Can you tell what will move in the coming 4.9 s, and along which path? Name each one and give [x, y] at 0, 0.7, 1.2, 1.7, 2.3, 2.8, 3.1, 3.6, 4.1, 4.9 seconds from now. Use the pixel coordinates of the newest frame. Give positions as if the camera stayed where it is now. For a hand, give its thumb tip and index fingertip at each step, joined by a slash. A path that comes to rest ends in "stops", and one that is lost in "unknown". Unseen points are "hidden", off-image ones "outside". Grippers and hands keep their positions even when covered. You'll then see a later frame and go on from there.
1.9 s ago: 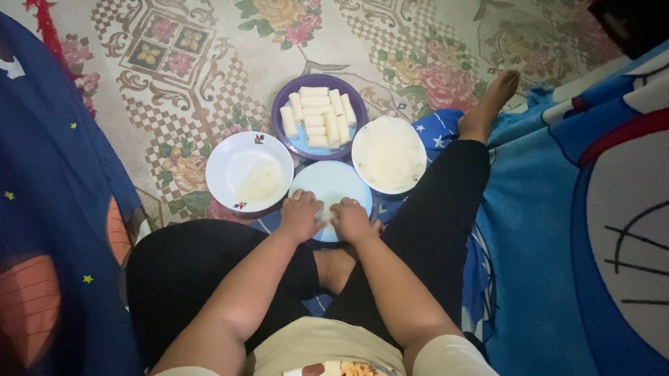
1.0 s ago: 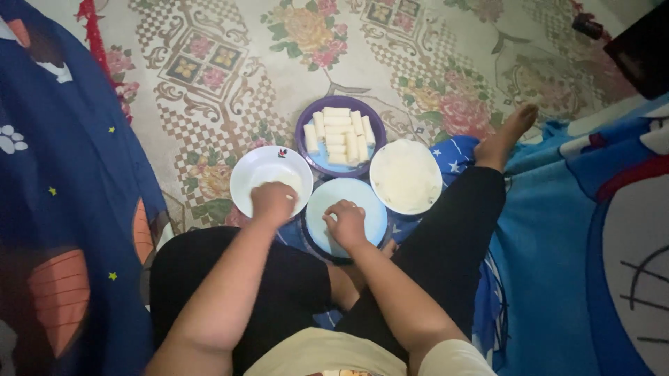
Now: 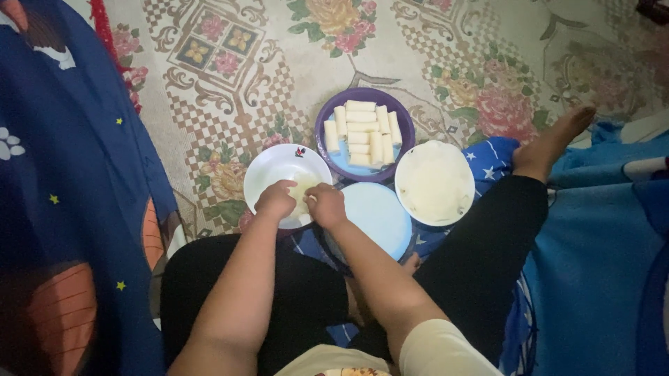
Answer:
pinch of pale shredded filling: [300, 192] [310, 180] [377, 221] hidden hidden hidden hidden hidden hidden hidden
left hand: [288, 202]/[293, 186] [308, 186]/[307, 177] [373, 225]/[372, 214] [352, 230]/[353, 226] [352, 231]/[355, 223] [353, 232]/[358, 224] [353, 233]/[356, 225] [348, 232]/[349, 218] [351, 233]/[358, 224] [352, 230]/[359, 226]
right hand: [307, 198]/[307, 196] [319, 183]/[318, 179] [384, 226]/[383, 221] [383, 235]/[380, 230] [384, 235]/[380, 233] [379, 235]/[376, 229] [380, 238]/[375, 233] [382, 235]/[381, 225] [375, 239]/[369, 228] [370, 240]/[367, 230]

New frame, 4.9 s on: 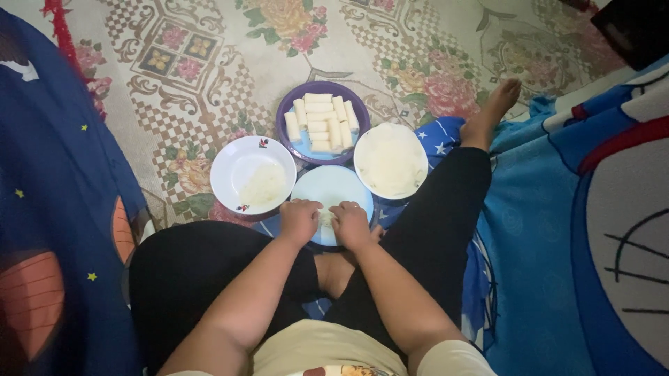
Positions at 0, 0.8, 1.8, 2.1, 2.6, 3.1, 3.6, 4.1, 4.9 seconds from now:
right hand: [334, 219]/[331, 211] [345, 215]/[344, 210] [338, 221]/[335, 216] [346, 215]/[343, 211] [347, 213]/[343, 209] [339, 220]/[335, 214] [341, 220]/[337, 212] [351, 216]/[345, 209] [341, 216]/[336, 212]

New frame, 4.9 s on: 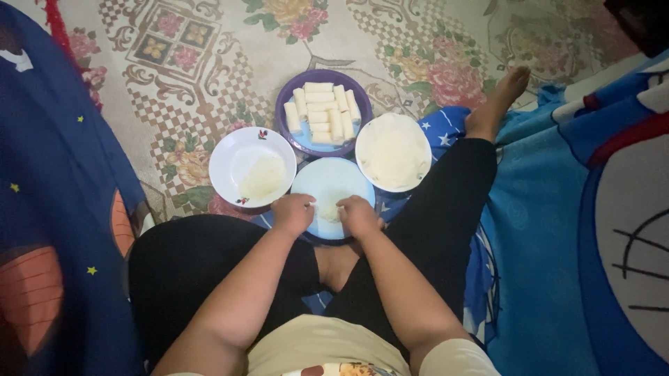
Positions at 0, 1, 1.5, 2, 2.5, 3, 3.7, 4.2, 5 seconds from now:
pinch of pale shredded filling: hidden hidden [267, 184] [267, 163] [325, 179] [334, 198] [330, 199] hidden hidden
left hand: [309, 206]/[315, 202] [263, 199]/[268, 192] [259, 189]/[265, 178] [270, 170]/[268, 165] [319, 178]/[321, 170] [326, 198]/[326, 194] [324, 201]/[328, 195] [313, 205]/[317, 193] [301, 199]/[307, 194]
right hand: [342, 209]/[338, 206] [279, 192]/[280, 189] [271, 184]/[271, 182] [271, 162]/[267, 159] [331, 184]/[330, 181] [343, 204]/[343, 201] [333, 203]/[332, 198] [342, 192]/[342, 188] [348, 202]/[346, 199]

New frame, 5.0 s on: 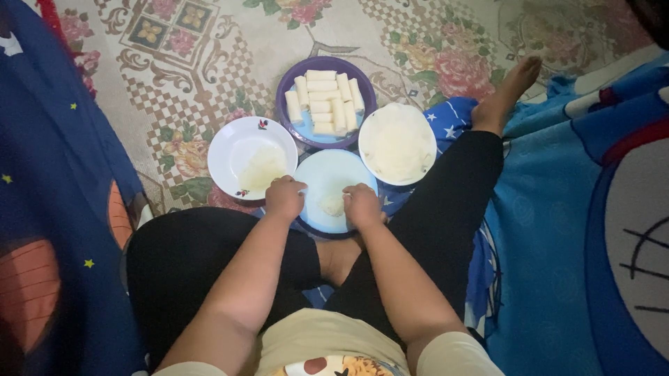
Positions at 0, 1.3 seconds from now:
left hand: [299, 193]/[305, 187] [312, 202]/[319, 189]

